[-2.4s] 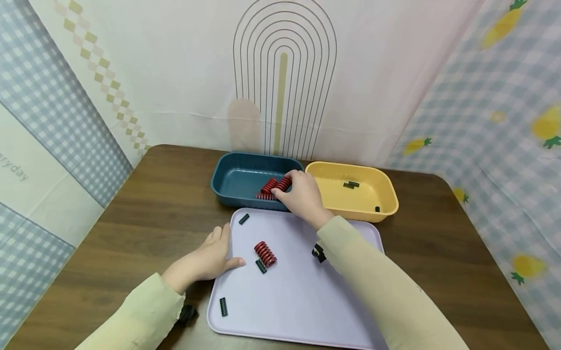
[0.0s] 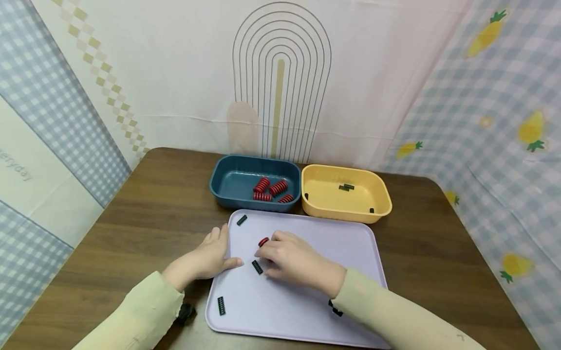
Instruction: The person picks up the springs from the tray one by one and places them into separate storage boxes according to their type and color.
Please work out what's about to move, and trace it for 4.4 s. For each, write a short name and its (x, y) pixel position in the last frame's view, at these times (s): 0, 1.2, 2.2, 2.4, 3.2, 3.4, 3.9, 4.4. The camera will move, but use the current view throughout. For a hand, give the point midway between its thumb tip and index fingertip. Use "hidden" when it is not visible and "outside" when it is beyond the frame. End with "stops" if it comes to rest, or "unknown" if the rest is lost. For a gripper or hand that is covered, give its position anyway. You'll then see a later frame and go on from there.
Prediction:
large red spring: (265, 243) (304, 225) stops
small dark green spring: (257, 266) (275, 251) (343, 196) (350, 193) (343, 202) (369, 208) stops
left hand: (236, 242) (236, 242) (236, 242) (236, 242) (236, 241) (236, 241) (235, 243) (228, 251)
right hand: (262, 266) (276, 253) (342, 197) (348, 193) (350, 195) (345, 194) (276, 256) (249, 299)

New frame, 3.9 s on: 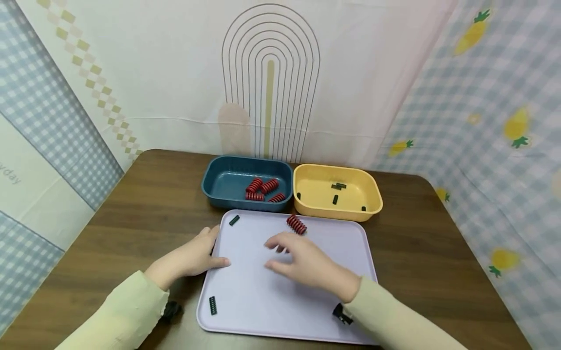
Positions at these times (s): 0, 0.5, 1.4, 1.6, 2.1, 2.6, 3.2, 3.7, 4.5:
small dark green spring: (213, 305) (213, 305) (213, 305) (213, 308) (241, 295) (290, 260) (324, 192) (337, 190) (353, 189)
right hand: (267, 255) (241, 298) (219, 306) (217, 310) (245, 298) (292, 263) (325, 195) (338, 192) (345, 192)

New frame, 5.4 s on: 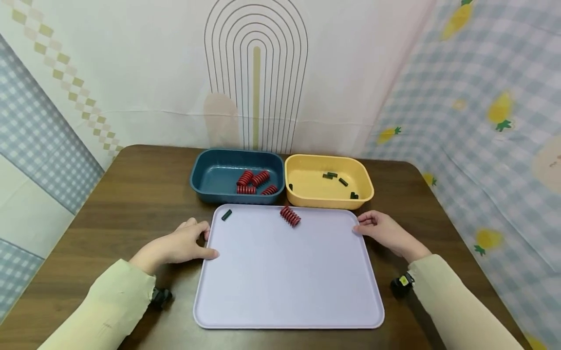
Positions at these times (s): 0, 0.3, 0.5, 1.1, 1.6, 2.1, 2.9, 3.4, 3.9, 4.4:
large red spring: (290, 216) (290, 216) (290, 216) (293, 216) (290, 222) (270, 210) (243, 187) (219, 177) (220, 180) (224, 183)
left hand: (214, 247) (233, 236) (271, 218) (296, 215) (293, 224) (276, 213) (247, 187) (223, 176) stops

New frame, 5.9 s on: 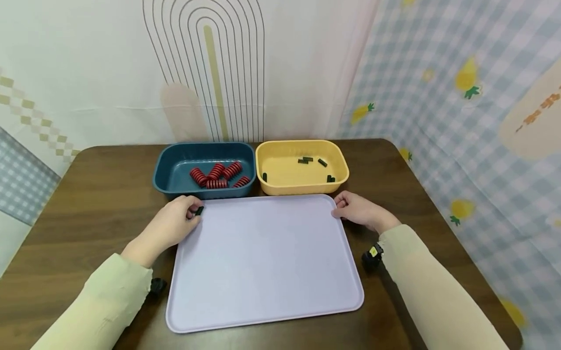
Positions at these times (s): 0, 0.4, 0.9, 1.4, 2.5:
small dark green spring: (199, 210) (203, 210) (200, 213) (204, 218) (269, 179)
left hand: (203, 212) (208, 211) (209, 214) (205, 217) (270, 182)

